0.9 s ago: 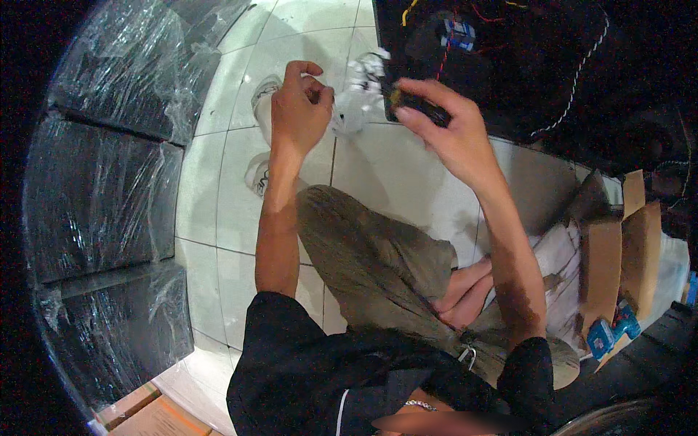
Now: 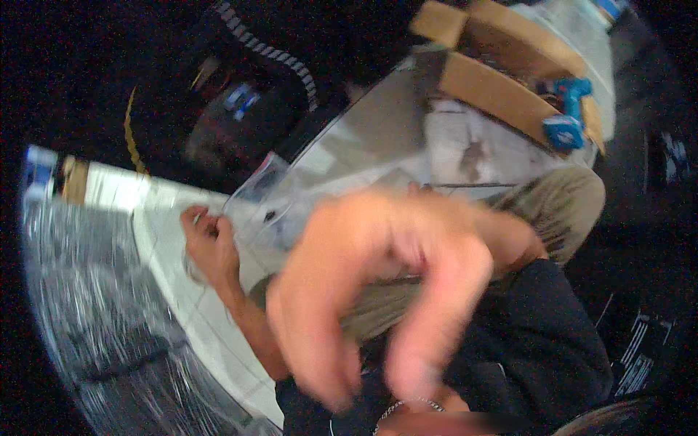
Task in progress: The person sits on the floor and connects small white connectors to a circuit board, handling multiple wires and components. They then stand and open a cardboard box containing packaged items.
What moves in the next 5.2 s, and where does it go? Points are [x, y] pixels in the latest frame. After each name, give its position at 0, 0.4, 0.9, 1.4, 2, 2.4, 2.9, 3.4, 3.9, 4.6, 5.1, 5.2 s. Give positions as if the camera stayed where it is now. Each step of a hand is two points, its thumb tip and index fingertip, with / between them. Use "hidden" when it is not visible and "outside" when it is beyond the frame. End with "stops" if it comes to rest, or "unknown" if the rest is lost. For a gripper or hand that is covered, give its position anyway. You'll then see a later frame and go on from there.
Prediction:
clear zip bag of parts: [267, 205] [367, 184] [368, 172] [313, 155] [228, 167] [291, 80] hidden hidden hidden hidden hidden hidden
left hand: [220, 221]/[204, 211] [358, 181]/[350, 165] [363, 164]/[357, 160] [289, 171]/[279, 167] [217, 199]/[211, 199] [279, 31]/[274, 47] unknown
right hand: [421, 381]/[310, 355] [605, 223]/[627, 272] [639, 204]/[636, 175] [571, 61]/[551, 28] unknown

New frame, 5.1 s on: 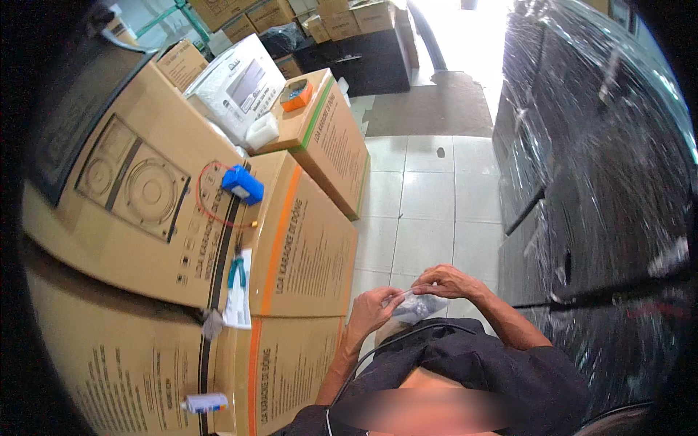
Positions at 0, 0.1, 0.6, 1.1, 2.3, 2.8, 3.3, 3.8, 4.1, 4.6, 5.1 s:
clear zip bag of parts: [417, 305] [406, 267] [383, 113] [346, 29] outside outside outside outside stops
cardboard box of packaged items with dividers: [340, 20] [340, 20] [340, 20] [340, 20] [340, 20] [343, 18] [339, 29] [344, 36] [343, 37] [336, 15] outside
left hand: [401, 297]/[398, 294] [392, 255]/[389, 253] [369, 101]/[366, 103] [325, 71]/[320, 72] [303, 69]/[303, 73] outside [343, 5]/[340, 3] [337, 1]/[336, 1] [331, 6]/[332, 2] outside [306, 8]/[315, 2]
right hand: [416, 290]/[414, 287] [403, 250]/[402, 249] [389, 97]/[390, 102] [347, 17]/[350, 20] outside outside outside outside outside outside [408, 77]/[407, 80]

